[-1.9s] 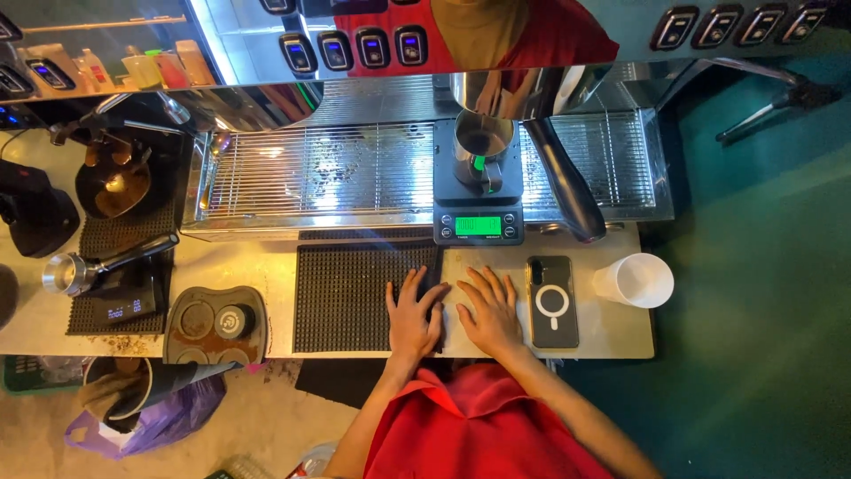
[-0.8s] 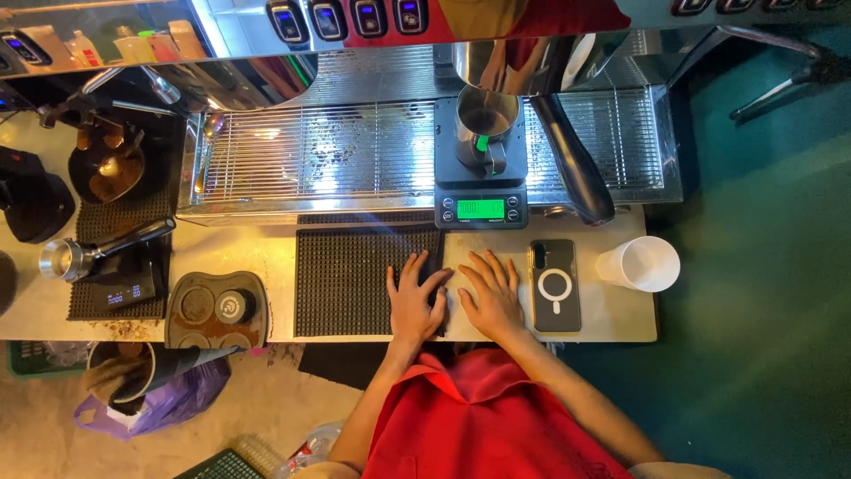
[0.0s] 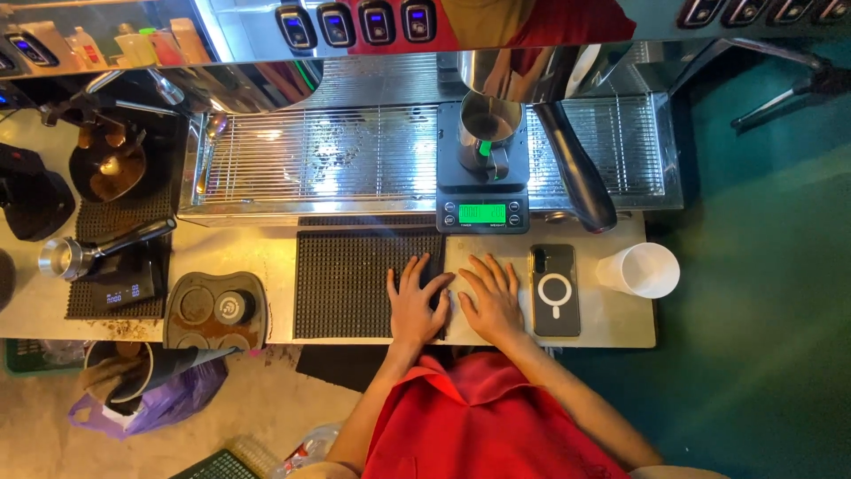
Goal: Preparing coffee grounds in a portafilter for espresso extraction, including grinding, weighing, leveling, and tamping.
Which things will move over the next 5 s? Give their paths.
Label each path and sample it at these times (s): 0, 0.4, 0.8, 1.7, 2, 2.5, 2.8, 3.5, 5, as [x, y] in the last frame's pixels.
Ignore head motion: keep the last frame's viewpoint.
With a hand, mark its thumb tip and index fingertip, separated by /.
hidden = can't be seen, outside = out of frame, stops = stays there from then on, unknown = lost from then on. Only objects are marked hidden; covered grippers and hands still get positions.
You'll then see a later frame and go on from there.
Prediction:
left hand: [445, 290]/[452, 277] [445, 289]/[453, 277] [445, 288]/[453, 277] [444, 286]/[448, 275] [437, 286]/[449, 275] [441, 282]/[445, 264] [443, 283]/[448, 267] [446, 285]/[449, 270] [456, 289]/[440, 260]

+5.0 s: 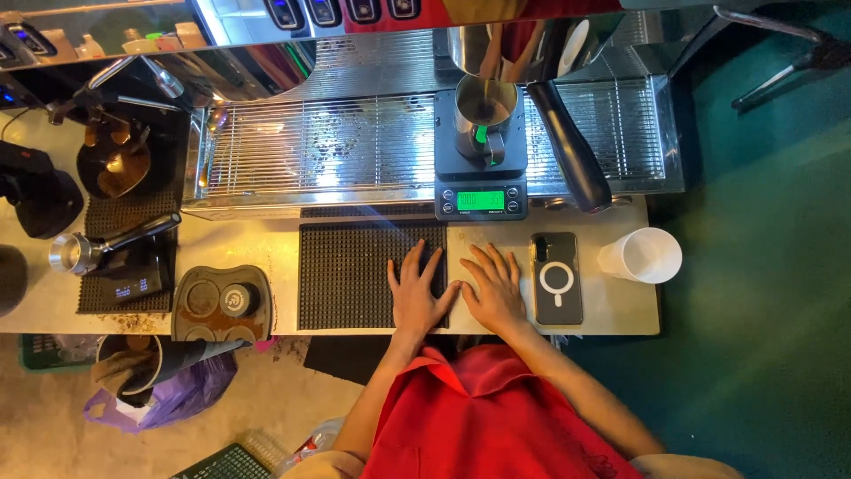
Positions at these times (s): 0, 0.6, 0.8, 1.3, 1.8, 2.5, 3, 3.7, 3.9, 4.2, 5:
black scale with green display: [480, 176] [480, 176] [480, 176] [480, 176] [480, 176] [480, 176] [480, 176] [480, 176] [480, 176] [479, 174] [391, 177]
small steel pitcher with green tag: [484, 118] [484, 118] [484, 118] [484, 118] [484, 118] [484, 118] [484, 118] [484, 118] [484, 118] [482, 120] [381, 120]
left hand: [457, 278]/[440, 249] [451, 283]/[440, 253] [447, 286]/[437, 252] [448, 283]/[440, 251] [448, 283]/[439, 252] [448, 276]/[440, 254] [448, 275]/[440, 253] [450, 248]/[423, 211] [465, 234]/[423, 189] [467, 223]/[423, 180] [383, 225]/[343, 186]
right hand: [463, 282]/[462, 262] [462, 282]/[461, 262] [470, 278]/[471, 257] [471, 277]/[471, 257] [472, 278]/[472, 257] [471, 278]/[472, 257] [472, 277]/[473, 259] [740, 58]/outside [706, 50]/outside [682, 190]/[684, 157] [437, 219]/[445, 186]

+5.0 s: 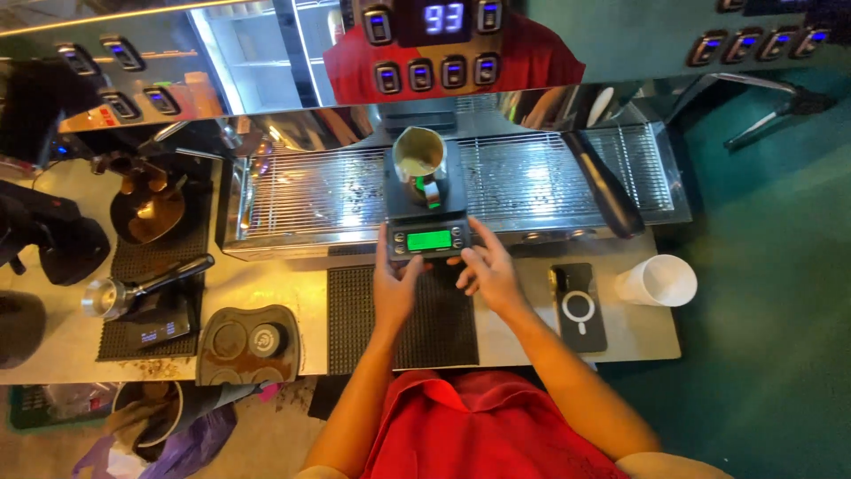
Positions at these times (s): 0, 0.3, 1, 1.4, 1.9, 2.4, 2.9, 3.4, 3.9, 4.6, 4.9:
black scale with green display: [427, 214] [404, 214] stops
small steel pitcher with green tag: [420, 164] [396, 165] stops
spouted portafilter with black handle: [589, 161] [589, 161] [482, 151] [499, 260] [168, 420] [132, 430] [136, 429] [111, 424] [90, 435] [98, 425] [104, 434]
brown and yellow cloth: [136, 420] [136, 420] [136, 420] [136, 420] [136, 420] [120, 438] [75, 442] [49, 444] [114, 421] [153, 410] [123, 436]
left hand: [419, 258]/[379, 224] [363, 276]/[326, 259] [458, 318]/[462, 309] [348, 367]/[354, 359] [149, 467]/[194, 440] [101, 452]/[119, 442] [34, 455]/[84, 463] [33, 451]/[91, 432] [128, 438]/[122, 446] [156, 425]/[151, 423] [93, 447]/[114, 442]
right hand: [468, 251]/[472, 221] [618, 195]/[571, 197] [468, 147]/[481, 132] [532, 295]/[502, 286] [202, 414]/[197, 415] [174, 433]/[159, 410] [182, 433]/[163, 412] [166, 440]/[149, 426] [146, 431]/[139, 434] [147, 426]/[146, 420] [167, 429]/[144, 411]

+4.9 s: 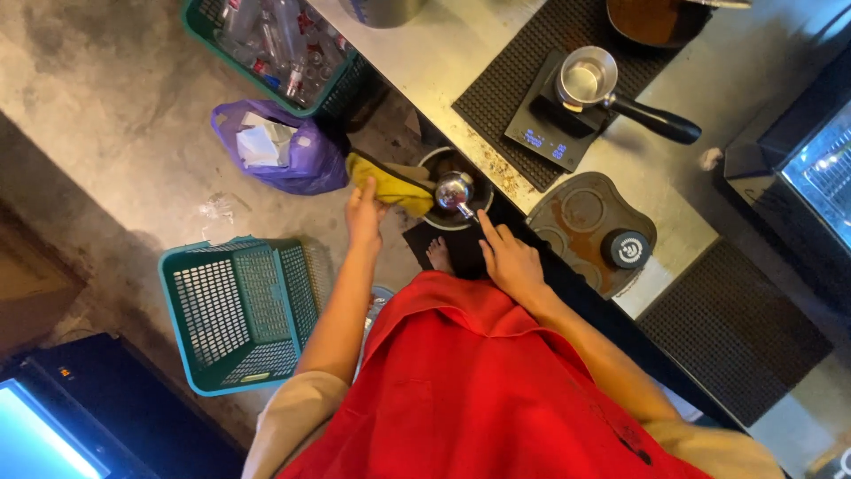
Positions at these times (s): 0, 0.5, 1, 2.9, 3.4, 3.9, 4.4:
spouted portafilter with black handle: [468, 214] [489, 236] [669, 313] hidden [758, 324] stops
left hand: [375, 176]/[373, 178] [477, 221]/[474, 194] [663, 288]/[676, 272] [610, 267]/[609, 266] [601, 283]/[637, 260] [575, 303]/[567, 301] [495, 118]/[494, 108]
right hand: [484, 243]/[479, 209] [502, 273]/[484, 255] [694, 354]/[686, 331] [677, 346]/[701, 341] [691, 361]/[717, 342] [694, 348]/[714, 336] [716, 231]/[716, 219]

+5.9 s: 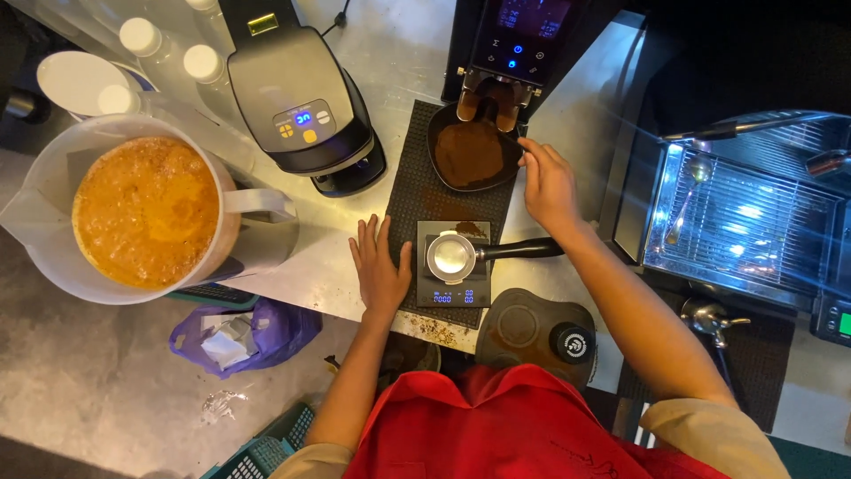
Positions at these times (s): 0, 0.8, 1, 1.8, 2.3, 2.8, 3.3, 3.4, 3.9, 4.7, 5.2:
metal spoon: [513, 138] [509, 161] [503, 162] [480, 259] [499, 140] [508, 166] [508, 173] [504, 195] [532, 197] [513, 165] [519, 177]
right hand: [529, 157]/[518, 143] [542, 158]/[527, 155] [539, 160]/[523, 156] [535, 273]/[518, 272] [534, 148]/[520, 139] [543, 165]/[529, 163] [556, 168]/[538, 163] [556, 190]/[539, 185] [573, 221]/[559, 209] [549, 161]/[534, 158] [562, 176]/[542, 169]

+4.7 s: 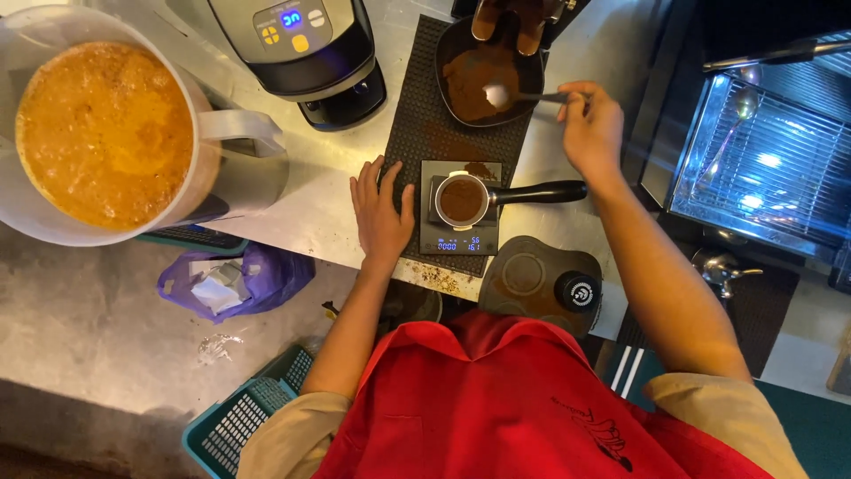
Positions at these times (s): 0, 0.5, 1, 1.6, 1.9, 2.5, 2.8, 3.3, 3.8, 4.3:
steel portafilter with black handle: [499, 196] [499, 196] [499, 196] [499, 196] [499, 196] [499, 196] [499, 196] [545, 280] [501, 353] [505, 341]
metal spoon: [535, 97] [547, 109] [582, 154] [529, 98] [525, 96] [542, 107] [508, 79] hidden hidden hidden
left hand: [408, 185]/[399, 163] [410, 184]/[399, 165] [409, 184]/[400, 164] [408, 185]/[399, 165] [407, 185]/[399, 164] [394, 187]/[390, 170] [390, 260]/[389, 241] [423, 310]/[431, 299] [514, 364]/[534, 326] [505, 354]/[535, 314]
right hand: [575, 94]/[558, 90] [596, 109]/[573, 101] [634, 183]/[616, 169] [571, 93]/[553, 89] [574, 92]/[554, 86] [596, 111]/[580, 104] [528, 158]/[541, 155] [556, 298]/[558, 326] [498, 371]/[480, 383] [506, 361]/[492, 374]

